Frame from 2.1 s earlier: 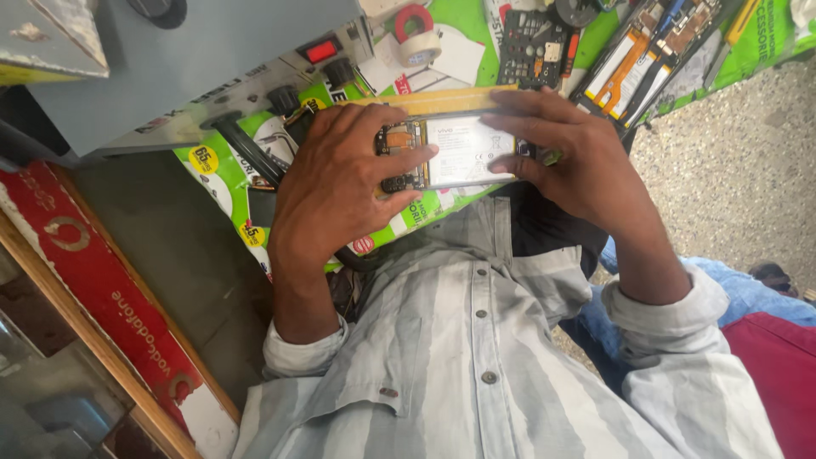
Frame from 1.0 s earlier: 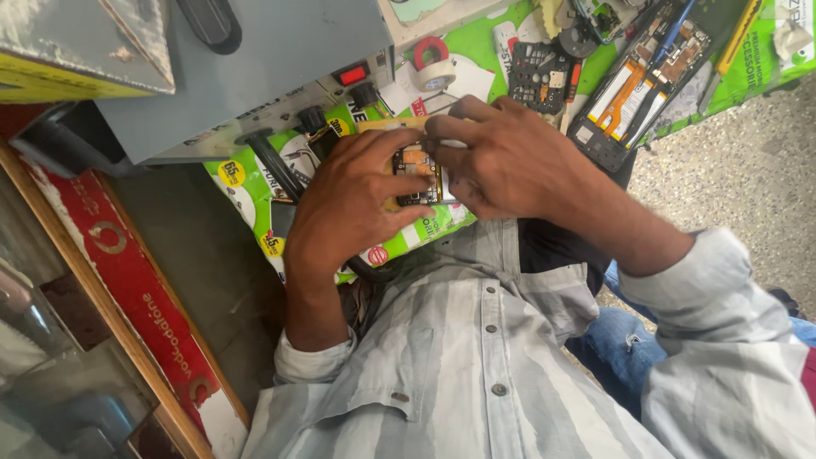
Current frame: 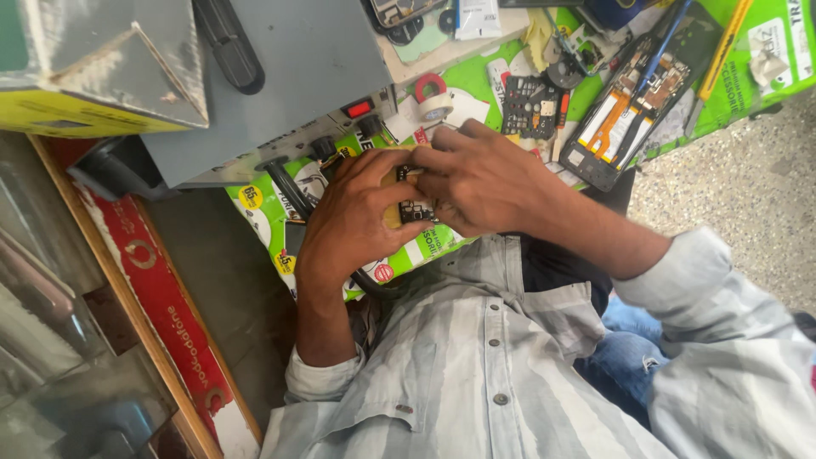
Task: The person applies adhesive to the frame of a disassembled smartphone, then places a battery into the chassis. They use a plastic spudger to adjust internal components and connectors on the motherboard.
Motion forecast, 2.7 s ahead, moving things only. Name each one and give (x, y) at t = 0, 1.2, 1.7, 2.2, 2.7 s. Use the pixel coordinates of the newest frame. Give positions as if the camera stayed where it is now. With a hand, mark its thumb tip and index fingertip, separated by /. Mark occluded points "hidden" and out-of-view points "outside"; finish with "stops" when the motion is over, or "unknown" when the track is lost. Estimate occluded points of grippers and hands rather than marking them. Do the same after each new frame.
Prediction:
open smartphone with white battery: (431, 201) (457, 185) stops
grey phone back cover: (405, 8) (405, 8) outside outside (573, 55)
left hand: (426, 230)/(420, 199) (416, 204)/(405, 164) (416, 204)/(405, 163) (412, 203)/(401, 162) (293, 155)/(335, 136)

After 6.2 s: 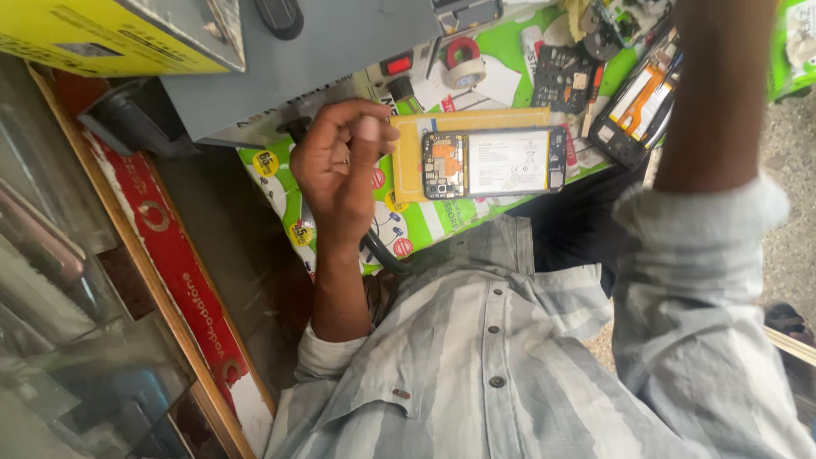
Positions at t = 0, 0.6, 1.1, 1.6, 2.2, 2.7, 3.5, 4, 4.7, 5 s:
black motherboard cover plate: hidden (463, 181) (466, 168) (468, 165) (471, 157) (477, 161) stops
blue precision screwdriver: (715, 42) (715, 42) (715, 42) (715, 42) (715, 42) (715, 42) outside outside (570, 80) (543, 112)
left hand: (370, 123)/(379, 115) (454, 216)/(460, 135) (460, 212)/(451, 140) (454, 206)/(458, 158) (459, 181)/(457, 160) (459, 169)/(457, 162) (459, 182)/(459, 166) (458, 178)/(456, 170) (461, 174)/(454, 169) (465, 168)/(458, 166)
right hand: (617, 2)/(621, 1) (464, 168)/(463, 137) (501, 163)/(507, 139) (483, 195)/(479, 171) (511, 184)/(491, 162) outside outside outside (557, 82)/(636, 28) (528, 123)/(596, 72)

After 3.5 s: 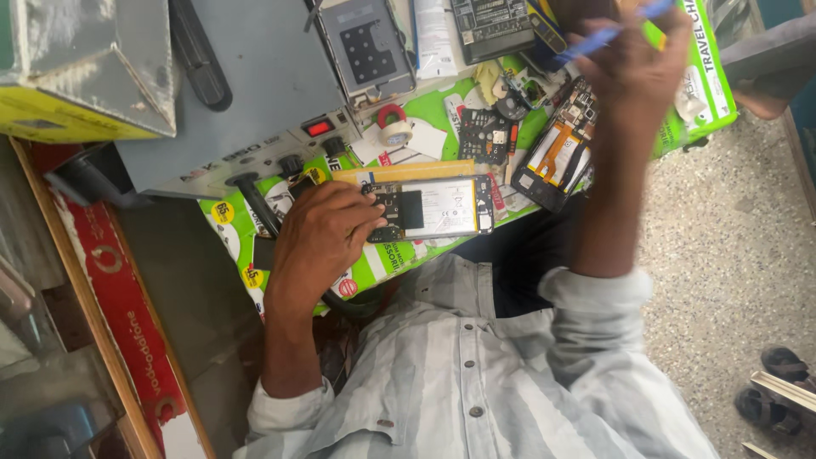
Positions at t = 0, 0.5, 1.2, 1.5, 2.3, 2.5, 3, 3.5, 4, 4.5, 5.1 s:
blue precision screwdriver: (609, 33) (414, 18) (464, 134) (453, 161) (449, 158) (451, 157) (450, 155) (450, 156) (453, 157) (442, 168) (415, 188)
left hand: (382, 225)/(380, 211) (381, 221)/(378, 215) (385, 218)/(378, 214) (389, 213)/(382, 211) (394, 210)/(385, 208) (394, 209)/(385, 208) (394, 209)/(384, 207) (394, 209)/(384, 207) (393, 209)/(383, 208) (391, 210)/(382, 209) (388, 218)/(381, 210)
right hand: (626, 22)/(655, 1) (438, 2)/outside (449, 136)/(509, 90) (440, 171)/(488, 126) (436, 173)/(477, 132) (436, 172)/(477, 131) (432, 172)/(477, 131) (434, 171)/(478, 132) (438, 170)/(483, 132) (426, 187)/(451, 158) (412, 206)/(387, 188)

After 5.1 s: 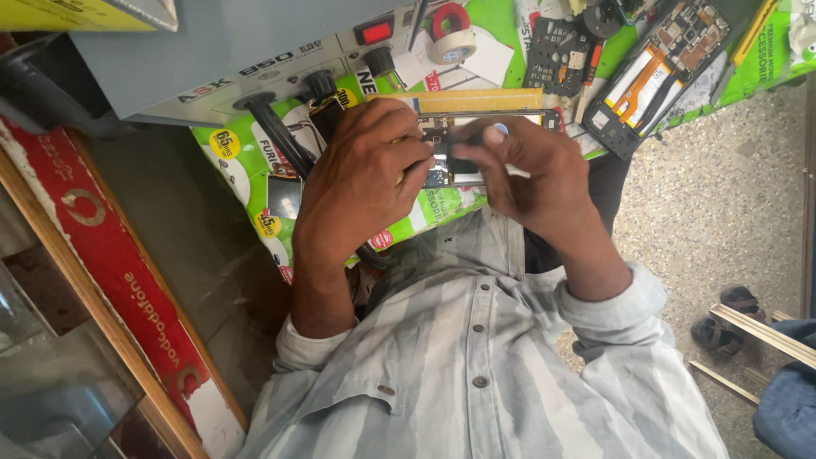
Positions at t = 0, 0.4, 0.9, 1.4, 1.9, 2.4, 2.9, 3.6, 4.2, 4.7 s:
blue precision screwdriver: (485, 134) (470, 166) (482, 152) (457, 140) (464, 131) (515, 138) outside (558, 23) (532, 45) (491, 31)
left hand: (432, 167)/(425, 155) (448, 177)/(429, 149) (441, 186)/(448, 148) (443, 185)/(442, 146) (446, 187)/(451, 148) (444, 189)/(441, 145) (441, 189)/(434, 147) (449, 186)/(436, 140) (433, 144)/(429, 136) (426, 145)/(422, 138)
right hand: (470, 156)/(459, 133) (456, 176)/(456, 157) (461, 164)/(475, 133) (467, 170)/(461, 133) (471, 168)/(466, 129) (507, 139)/(563, 114) outside (518, 51)/outside (487, 87)/outside (459, 78)/outside

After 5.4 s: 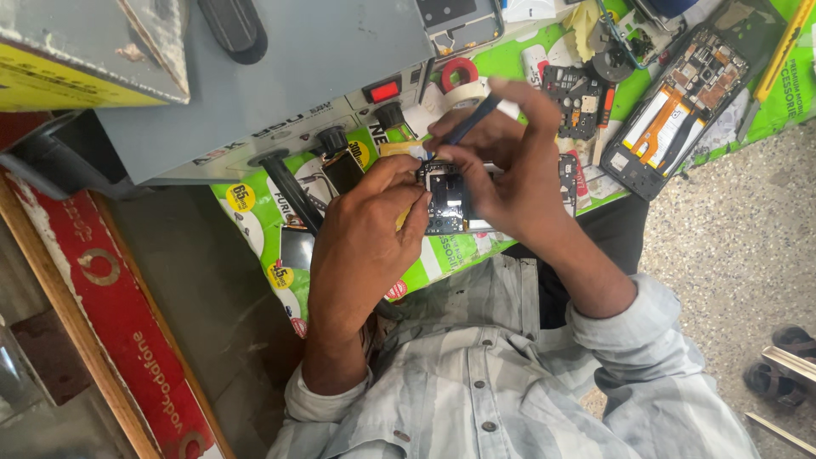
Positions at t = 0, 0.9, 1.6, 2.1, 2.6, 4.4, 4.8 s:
blue precision screwdriver: (467, 124) (480, 107) (452, 139) (418, 152) (427, 152) hidden hidden
left hand: (429, 198)/(422, 195) (429, 196)/(421, 194) (436, 203)/(424, 193) (438, 201)/(428, 177) (444, 213)/(432, 184) stops
right hand: (452, 155)/(496, 93) (453, 141)/(513, 72) (442, 171)/(437, 139) (424, 173)/(429, 135) (425, 176)/(445, 139) unknown

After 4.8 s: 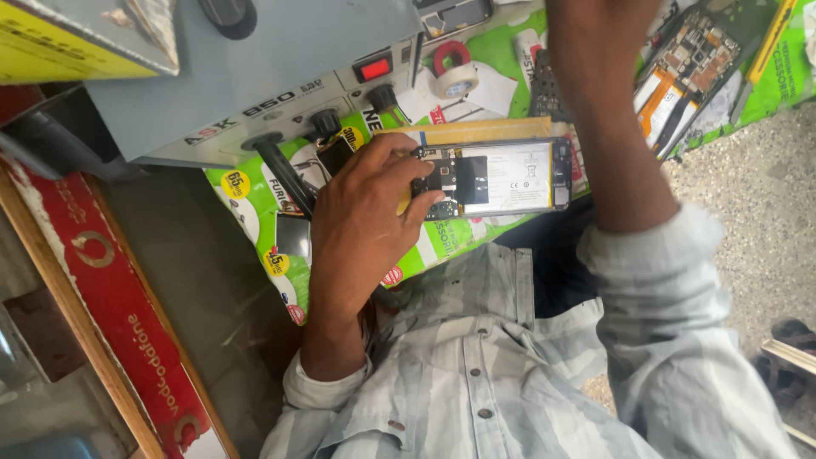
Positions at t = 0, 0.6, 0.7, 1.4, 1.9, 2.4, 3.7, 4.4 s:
blue precision screwdriver: hidden (505, 144) (507, 143) (505, 150) (504, 184) (515, 146) (471, 132) (464, 126)
left hand: (440, 202)/(425, 173) (415, 187)/(427, 174) (416, 186)/(427, 173) (417, 188)/(429, 173) (417, 189)/(427, 172) (414, 191)/(428, 172) stops

